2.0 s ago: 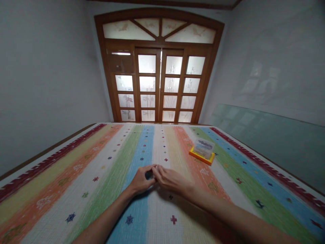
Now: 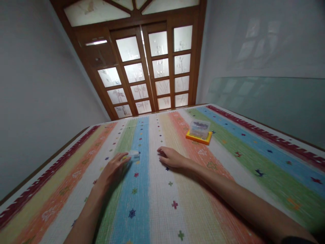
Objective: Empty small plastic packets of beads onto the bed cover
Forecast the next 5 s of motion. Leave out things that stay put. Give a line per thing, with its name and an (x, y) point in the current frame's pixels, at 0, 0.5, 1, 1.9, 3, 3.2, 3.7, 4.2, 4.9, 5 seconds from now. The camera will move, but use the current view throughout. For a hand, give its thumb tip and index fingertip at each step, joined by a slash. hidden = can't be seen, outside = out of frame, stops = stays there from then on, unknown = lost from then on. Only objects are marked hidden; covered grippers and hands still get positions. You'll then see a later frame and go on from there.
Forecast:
clear plastic box of yellow beads: (134, 157) (105, 157) (101, 160) (87, 171) stops
clear plastic box of dark red beads: (201, 126) (201, 126) (201, 126) (166, 144) (150, 162) (149, 162) (154, 169) (116, 150) (122, 152) (124, 152)
left hand: (123, 162)/(131, 158) (108, 159)/(104, 153) unknown
right hand: (160, 158)/(157, 154) (161, 160)/(157, 157) (177, 133)/(174, 130) (168, 148)/(164, 141) (150, 172)/(145, 165) (153, 163)/(148, 156) (156, 144)/(156, 143) (163, 150)/(162, 152) stops

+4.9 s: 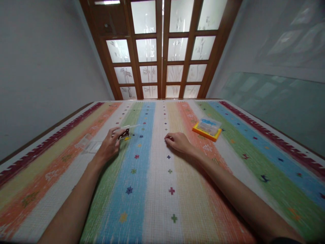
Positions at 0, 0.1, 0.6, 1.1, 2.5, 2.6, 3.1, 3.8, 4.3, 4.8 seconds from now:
clear plastic box of dark red beads: (124, 132) (126, 133) (130, 132) (112, 129) (103, 133) stops
clear plastic box of blue beads: (209, 124) (209, 124) (209, 124) (209, 124) (209, 124) (209, 124) (207, 122) (195, 121) (160, 147) (156, 150)
left hand: (119, 140)/(125, 130) (119, 140)/(127, 132) (116, 141)/(127, 134) (115, 136)/(113, 125) (111, 137)/(110, 136) (123, 135)/(121, 130) (138, 139)/(139, 137) (137, 139)/(140, 138) (138, 140)/(140, 140) (151, 158)/(152, 140)
right hand: (167, 140)/(165, 140) (167, 140)/(165, 140) (167, 140)/(165, 140) (167, 140)/(165, 140) (167, 141)/(165, 141) (170, 140)/(167, 141) (202, 126)/(203, 117) (192, 126)/(191, 118) (162, 155)/(157, 143) (160, 157)/(156, 149)

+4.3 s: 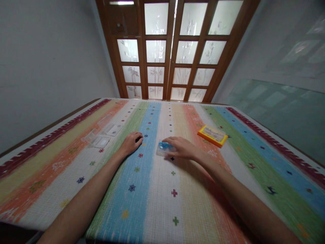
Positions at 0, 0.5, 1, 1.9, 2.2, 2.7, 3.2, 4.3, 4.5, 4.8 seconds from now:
clear plastic box of blue beads: (165, 148) (161, 150) (159, 150) (158, 152) (166, 150) (163, 155) (131, 128) (137, 129) (131, 122) (137, 117)
left hand: (142, 139)/(144, 139) (155, 158)/(157, 140) (156, 157)/(160, 143) (159, 160)/(158, 140) (159, 156)/(158, 139) (157, 160)/(161, 139) (129, 135)/(127, 120) (123, 136)/(135, 132) (126, 129)/(131, 120) (136, 124)/(135, 117)
right hand: (166, 156)/(161, 144) (164, 158)/(160, 149) (159, 156)/(153, 147) (160, 154)/(156, 145) (170, 136)/(165, 130) (171, 130)/(169, 129) (170, 138)/(170, 141) (171, 143)/(169, 143) stops

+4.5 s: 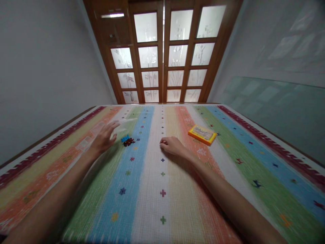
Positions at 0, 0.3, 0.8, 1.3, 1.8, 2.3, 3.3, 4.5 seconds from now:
clear plastic box of blue beads: (121, 127) (129, 122) (122, 124) (121, 127) stops
clear plastic box of pale cream beads: (203, 132) (203, 132) (203, 132) (201, 131) (181, 142) (152, 162) (143, 160) (123, 144)
left hand: (117, 135)/(121, 126) (129, 129)/(128, 123) (125, 129)/(125, 133) (120, 133)/(123, 132) (122, 135)/(124, 131) (133, 139)/(134, 139) (144, 166)/(145, 149) (123, 148)/(120, 131)
right hand: (162, 145)/(160, 146) (162, 145)/(160, 145) (165, 144)/(162, 145) (199, 134)/(199, 125) (184, 140)/(182, 134) (154, 168)/(153, 156) (148, 163)/(144, 154) (160, 138)/(158, 139)

